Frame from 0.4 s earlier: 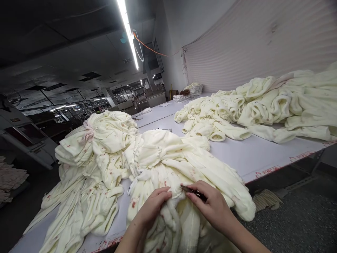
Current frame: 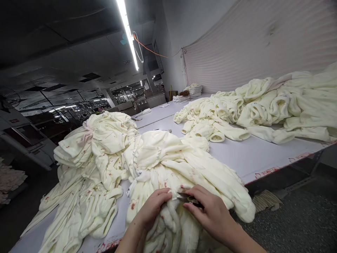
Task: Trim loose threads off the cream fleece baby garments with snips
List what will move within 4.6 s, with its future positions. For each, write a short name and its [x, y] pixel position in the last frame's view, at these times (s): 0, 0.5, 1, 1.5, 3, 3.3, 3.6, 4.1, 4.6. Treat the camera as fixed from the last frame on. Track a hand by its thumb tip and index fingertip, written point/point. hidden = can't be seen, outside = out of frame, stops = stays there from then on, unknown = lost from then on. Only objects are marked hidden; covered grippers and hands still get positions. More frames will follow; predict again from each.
black thread snips: [190, 200] [211, 185] [211, 188] [219, 169] [216, 202] [215, 201] [217, 202] [222, 198] [226, 200]
bundle of cream fleece garments: [166, 204] [168, 205] [178, 202] [176, 201] [173, 203] [173, 203] [173, 203] [176, 205] [175, 207]
cream fleece garment: [210, 169] [210, 169] [216, 167] [204, 153] stops
left hand: [174, 194]/[175, 199] [192, 206]/[191, 195] [148, 183]/[147, 184] [205, 213]/[197, 206] [195, 199]/[199, 196] [197, 200]/[199, 197] [199, 200]/[201, 200] [194, 195]/[194, 191] [190, 203]/[192, 199]
right hand: [186, 200]/[181, 193] [207, 182]/[206, 182] [214, 183]/[213, 180] [220, 171]/[216, 166] [213, 203]/[208, 199] [214, 202]/[208, 198] [213, 203]/[207, 199] [220, 195]/[218, 202] [220, 203]/[217, 198]

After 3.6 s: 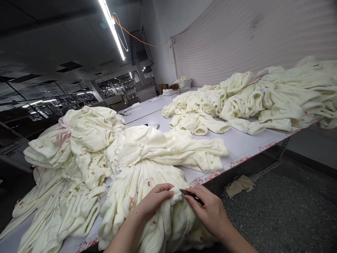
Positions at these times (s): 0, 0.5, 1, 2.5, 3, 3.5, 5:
black thread snips: [192, 195] [198, 190] [201, 192] [182, 197] [196, 188] [196, 180] hidden
bundle of cream fleece garments: [150, 200] [152, 202] [151, 204] [145, 202] [149, 206] [149, 206] [148, 165]
cream fleece garment: [184, 150] [184, 150] [184, 150] [184, 150] [184, 150] [184, 150] [177, 130]
left hand: [175, 195]/[177, 194] [170, 190]/[171, 186] [165, 199]/[168, 195] [164, 194]/[167, 196] [137, 178]/[143, 177] [148, 182]/[150, 185] [144, 145]/[143, 143]
right hand: [188, 196]/[183, 192] [196, 188]/[195, 194] [196, 195]/[194, 191] [178, 198]/[174, 195] [188, 190]/[193, 190] [187, 178]/[188, 177] [166, 139]/[163, 136]

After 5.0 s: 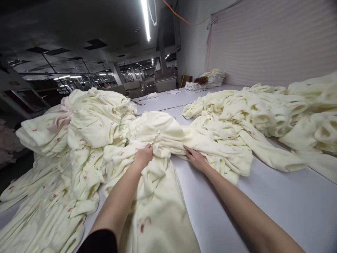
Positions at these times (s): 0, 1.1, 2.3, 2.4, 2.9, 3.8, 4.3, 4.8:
bundle of cream fleece garments: [155, 186] outside outside outside outside outside outside outside
cream fleece garment: [208, 146] [203, 180] stops
left hand: [155, 155]/[154, 151] outside outside outside outside outside outside outside
right hand: [187, 153]/[183, 147] outside outside outside outside outside outside outside

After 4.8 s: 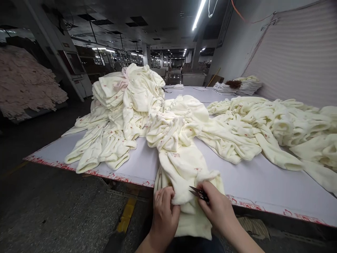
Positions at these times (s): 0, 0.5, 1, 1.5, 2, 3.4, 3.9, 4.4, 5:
black thread snips: [199, 193] [201, 180] [199, 184] [198, 184] [202, 189] [206, 203] [221, 198] [212, 201] [206, 197]
bundle of cream fleece garments: [184, 176] [183, 174] [185, 175] [185, 175] [185, 174] [188, 181] [190, 181] [190, 178] [189, 178]
left hand: [174, 204]/[178, 200] [183, 187]/[189, 188] [182, 181]/[187, 180] [186, 179]/[191, 175] [187, 177]/[191, 173] [180, 198]/[173, 189] [193, 213]/[195, 205] [188, 208]/[195, 203] [188, 191]/[195, 189]
right hand: [203, 199]/[197, 195] [203, 182]/[201, 181] [197, 185]/[192, 181] [199, 187]/[195, 183] [202, 190]/[197, 182] [198, 202]/[199, 208] [218, 201]/[216, 201] [213, 208]/[207, 198] [207, 199]/[201, 194]

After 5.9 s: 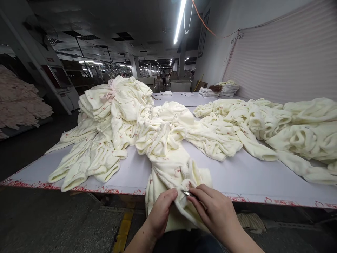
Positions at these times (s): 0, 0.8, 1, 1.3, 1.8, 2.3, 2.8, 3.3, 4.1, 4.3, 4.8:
black thread snips: [191, 195] [176, 184] [184, 177] [191, 179] [189, 184] [192, 174] [192, 180] [191, 180] [178, 195] [186, 183] [192, 184]
bundle of cream fleece garments: [176, 179] [179, 171] [179, 171] [179, 169] [179, 170] [178, 169] [178, 168] [180, 170] [180, 172] stops
left hand: [178, 190]/[186, 187] [178, 151]/[183, 152] [163, 156]/[168, 156] [175, 187]/[173, 180] [171, 188]/[173, 180] [177, 182]/[182, 181] [171, 175]/[177, 170] [173, 176]/[179, 176] [164, 168]/[168, 166] [163, 197]/[158, 194] [165, 196]/[168, 200]
right hand: [192, 197]/[188, 191] [175, 186]/[173, 181] [178, 178]/[177, 181] [184, 179]/[184, 180] [188, 184]/[184, 181] [194, 177]/[190, 174] [187, 180]/[184, 179] [188, 181]/[185, 177] [182, 201]/[176, 198] [186, 184]/[181, 182] [191, 188]/[187, 180]

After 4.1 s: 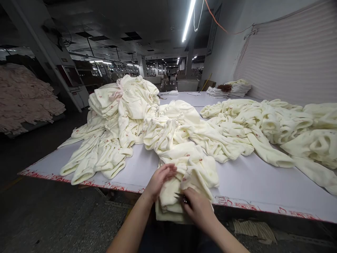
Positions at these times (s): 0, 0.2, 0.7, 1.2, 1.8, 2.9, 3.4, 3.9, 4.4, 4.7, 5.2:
black thread snips: [182, 197] [191, 185] [198, 187] [192, 190] [191, 189] [191, 179] [189, 187] [193, 188] [177, 198] [180, 199] [183, 195]
left hand: [169, 169]/[173, 167] [167, 198]/[162, 194] [169, 197]/[173, 202] [175, 191]/[175, 187] [178, 188]/[175, 186] [175, 179]/[182, 176] [179, 180]/[186, 177] [176, 174]/[176, 174] [164, 215]/[164, 206] [172, 205]/[170, 202] [167, 198]/[170, 195]
right hand: [186, 203]/[180, 200] [191, 187]/[186, 184] [197, 192]/[192, 183] [198, 191]/[191, 188] [188, 188]/[186, 186] [191, 180]/[188, 177] [190, 186]/[186, 182] [188, 186]/[187, 184] [176, 204]/[170, 196] [176, 200]/[176, 204] [177, 192]/[181, 200]

